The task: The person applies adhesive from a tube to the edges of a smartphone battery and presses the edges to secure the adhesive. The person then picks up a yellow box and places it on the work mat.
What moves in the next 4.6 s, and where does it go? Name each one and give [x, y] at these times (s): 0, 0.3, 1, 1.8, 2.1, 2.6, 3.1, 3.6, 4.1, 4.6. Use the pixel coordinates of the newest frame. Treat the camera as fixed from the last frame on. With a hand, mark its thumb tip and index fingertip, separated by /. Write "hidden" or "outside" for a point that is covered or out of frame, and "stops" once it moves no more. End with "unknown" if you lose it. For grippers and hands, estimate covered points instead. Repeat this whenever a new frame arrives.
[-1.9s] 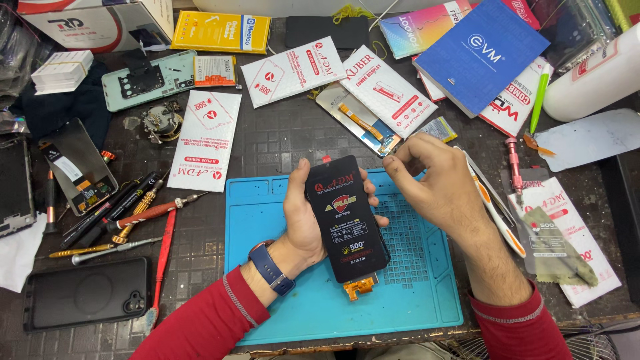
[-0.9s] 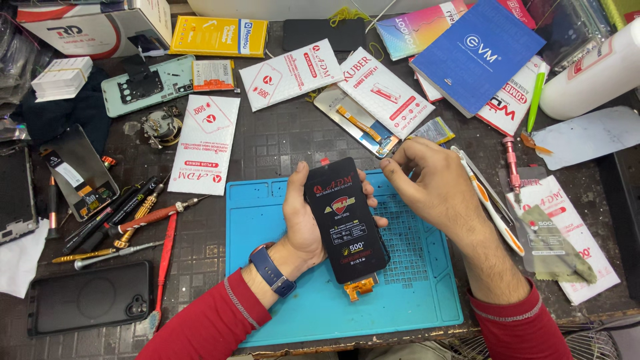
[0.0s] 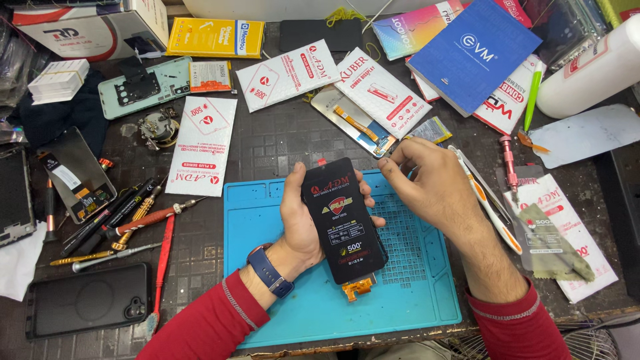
right hand: [383, 162]/[396, 172] [383, 161]/[398, 170] [382, 162]/[396, 171] [376, 170]/[388, 191] stops

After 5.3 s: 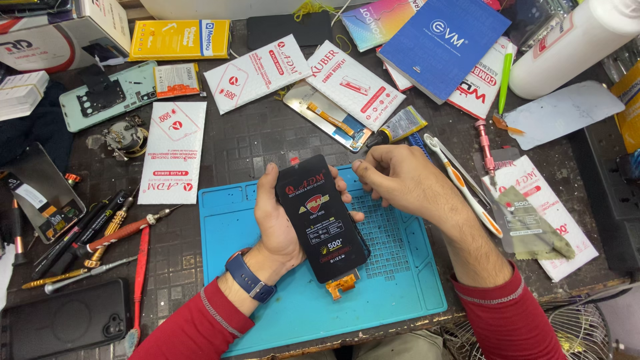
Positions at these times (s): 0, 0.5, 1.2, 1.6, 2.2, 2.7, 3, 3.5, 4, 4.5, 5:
black phone with printed screen film and orange flex cable: [322, 218] [323, 218] [322, 218] [322, 219] [323, 219] [321, 217] [322, 217] [322, 218] [315, 213] [301, 199] [304, 196]
left hand: [268, 162]/[335, 171] [268, 162]/[333, 173] [268, 162]/[334, 173] [268, 162]/[334, 173] [270, 163]/[334, 173] [269, 163]/[333, 171] [270, 162]/[333, 172] [268, 161]/[336, 173] [245, 166]/[316, 166] [233, 170]/[288, 159] [264, 168]/[298, 158]
right hand: [355, 164]/[369, 186] [356, 162]/[370, 184] [356, 164]/[370, 185] [356, 165]/[370, 186] [354, 165]/[368, 186] [353, 165]/[365, 189] [346, 170]/[349, 196] [347, 168]/[348, 195] [334, 196]/[348, 178] [307, 252]/[325, 173] [314, 238]/[327, 172]

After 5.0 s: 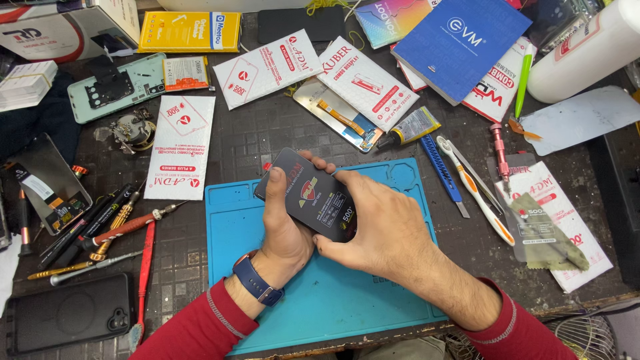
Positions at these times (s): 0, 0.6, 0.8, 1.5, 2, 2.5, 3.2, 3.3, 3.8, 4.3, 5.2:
black phone with printed screen film and orange flex cable: [313, 198] [323, 191] [332, 183] [348, 166] stops
left hand: [273, 168]/[308, 158] [293, 173]/[321, 149] [293, 176]/[326, 147] [315, 183]/[336, 151] [323, 188]/[335, 151] stops
right hand: [322, 241]/[337, 174] [332, 236]/[353, 177] [339, 226]/[361, 168] [350, 207]/[380, 158] [348, 205]/[379, 158] [350, 207]/[379, 152] [349, 208]/[377, 155] stops

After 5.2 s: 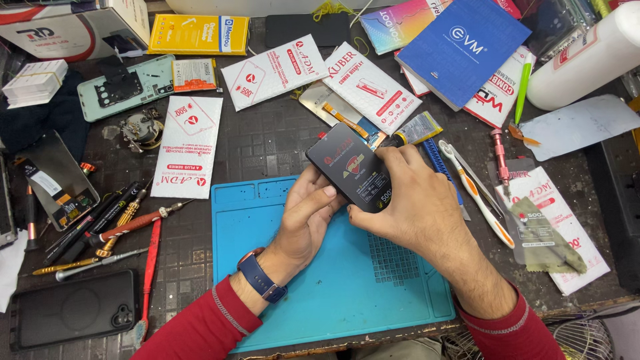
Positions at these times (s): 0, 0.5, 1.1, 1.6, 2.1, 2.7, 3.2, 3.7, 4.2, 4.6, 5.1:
black phone with printed screen film and orange flex cable: [353, 169] [353, 169] [352, 170] [353, 170] [354, 170] [356, 168] [361, 157] [425, 104] [438, 13] [445, 3] [433, 25]
left hand: [330, 186]/[342, 152] [331, 187]/[341, 153] [331, 187]/[341, 153] [330, 188]/[342, 153] [330, 187]/[342, 153] [331, 188]/[343, 153] [335, 178]/[347, 146] [337, 176]/[343, 152] stops
right hand: [356, 210]/[382, 155] [355, 210]/[382, 154] [354, 208]/[381, 154] [355, 208]/[382, 156] [355, 209]/[383, 155] [357, 206]/[382, 155] [362, 198]/[388, 144] [412, 144]/[457, 103] [448, 57]/outside [465, 41]/outside [454, 64]/outside

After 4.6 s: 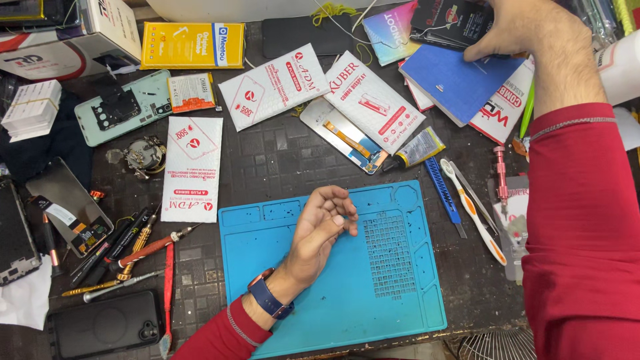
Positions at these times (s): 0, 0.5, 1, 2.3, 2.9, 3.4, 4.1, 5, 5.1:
black phone with printed screen film and orange flex cable: [452, 18] [436, 52] [349, 162] [427, 261] [443, 270] [435, 246] [429, 250] [427, 283] [414, 282]
yellow Meetoo box: [193, 45] [193, 45] [193, 45] [188, 47] [132, 32] [267, 241] [303, 268] stops
white ADM padded packet: [274, 87] [274, 87] [274, 87] [274, 87] [274, 87] [274, 87] [278, 96] [326, 271] [323, 271]
left hand: [339, 218]/[347, 194] [339, 221]/[347, 197] [343, 223]/[351, 204] [239, 67]/[194, 37] [114, 29]/[100, 21] [210, 211]/[228, 230] [281, 125]/[262, 78] [314, 301]/[311, 258] [323, 313]/[302, 265]
right hand: [470, 62]/[481, 4] [456, 93]/[455, 25] [380, 191]/[352, 127] [454, 293]/[441, 226] [467, 308]/[460, 231] [465, 284]/[456, 212] [455, 287]/[448, 214] [452, 323]/[448, 249] [436, 326]/[433, 251]

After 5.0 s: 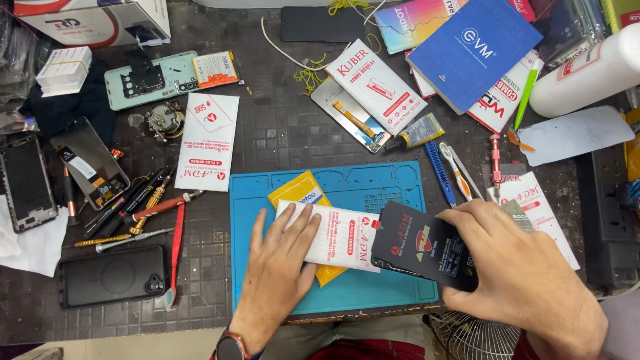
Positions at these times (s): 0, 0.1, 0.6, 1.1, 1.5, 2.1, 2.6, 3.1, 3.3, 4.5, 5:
black phone with printed screen film and orange flex cable: [427, 246] [414, 245] [323, 240] [309, 235] [308, 234] [306, 234] [307, 204] [263, 60] [235, 15] [205, 5] [212, 17]
white ADM padded packet: [330, 236] [326, 236] [290, 244] [304, 237] [303, 236] [301, 236] [302, 205] [260, 65] [232, 21] [201, 10] [209, 22]
left hand: [317, 259]/[319, 216] [325, 271]/[310, 222] [267, 255]/[240, 221] [260, 249]/[253, 211] [258, 252]/[254, 210] [256, 246]/[252, 209] [234, 240]/[240, 219] [244, 242]/[257, 234] [249, 240]/[256, 232] [261, 237]/[266, 233] [257, 237]/[264, 235]
right hand: [448, 282]/[450, 215] [433, 285]/[435, 217] [350, 265]/[336, 210] [337, 260]/[318, 203] [333, 259]/[313, 200] [332, 258]/[314, 202] [337, 230]/[318, 169] [294, 97]/[290, 37] [263, 56]/[265, 1] [234, 38]/outside [272, 85]/[272, 6]

